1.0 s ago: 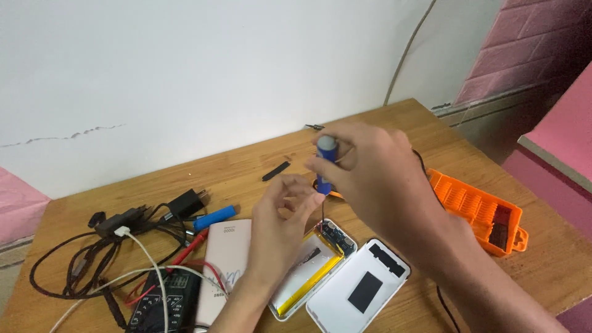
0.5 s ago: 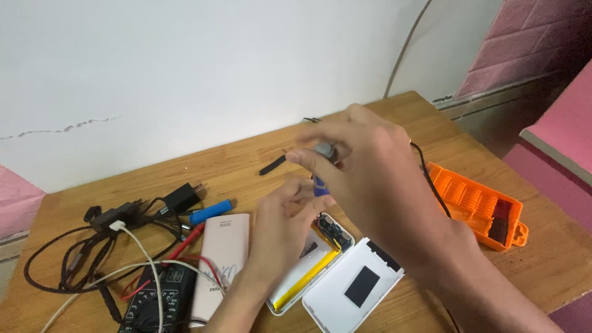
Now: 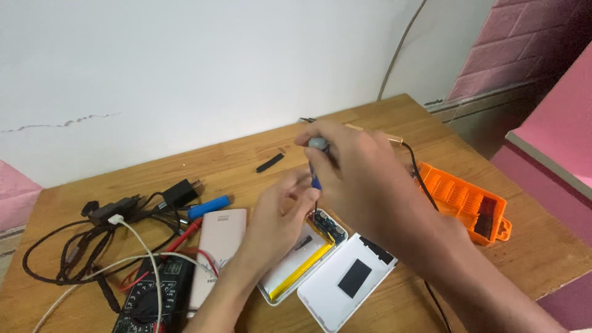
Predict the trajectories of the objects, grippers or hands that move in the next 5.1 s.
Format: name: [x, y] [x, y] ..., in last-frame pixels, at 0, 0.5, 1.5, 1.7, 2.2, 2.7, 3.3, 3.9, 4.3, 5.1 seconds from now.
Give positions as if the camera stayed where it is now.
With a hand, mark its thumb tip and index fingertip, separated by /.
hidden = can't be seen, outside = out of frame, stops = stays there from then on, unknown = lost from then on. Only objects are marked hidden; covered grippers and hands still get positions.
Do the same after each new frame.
blue screwdriver with gray cap: [316, 178] [317, 179] [307, 180] [308, 176] [317, 177] [308, 169] [301, 176] [313, 178] [304, 176] [317, 184]
left hand: [318, 189]/[328, 181] [319, 191]/[320, 186] [310, 182]/[312, 198] [322, 189]/[302, 192] [323, 188]/[320, 186] [308, 191]/[318, 198] [305, 184]/[318, 184] [316, 187]/[314, 161] [311, 193]/[306, 195] [314, 190]/[319, 183]
right hand: [313, 152]/[298, 150] [308, 157]/[308, 137] [297, 159]/[286, 158] [285, 152]/[291, 124] [290, 152]/[291, 149] [304, 158]/[291, 161] [289, 158]/[277, 156] [302, 157]/[292, 148] [290, 170]/[293, 170] [310, 166]/[307, 146]

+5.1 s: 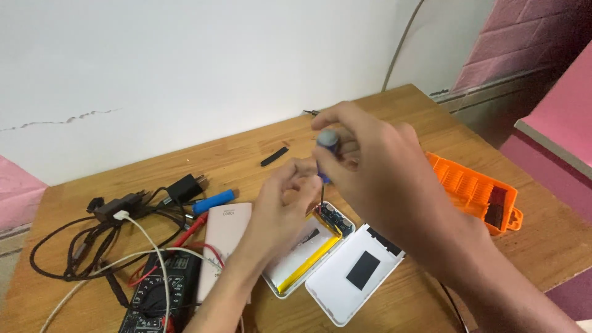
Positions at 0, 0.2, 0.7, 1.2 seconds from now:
blue screwdriver with gray cap: [325, 173] [324, 175] [307, 176] [322, 172]
left hand: [321, 180]/[326, 173] [324, 178]/[340, 172] [324, 188]/[313, 179] [317, 183]/[327, 187]
right hand: [318, 154]/[315, 133] [328, 159]/[304, 137] [289, 151]/[298, 149] [306, 153]/[298, 152]

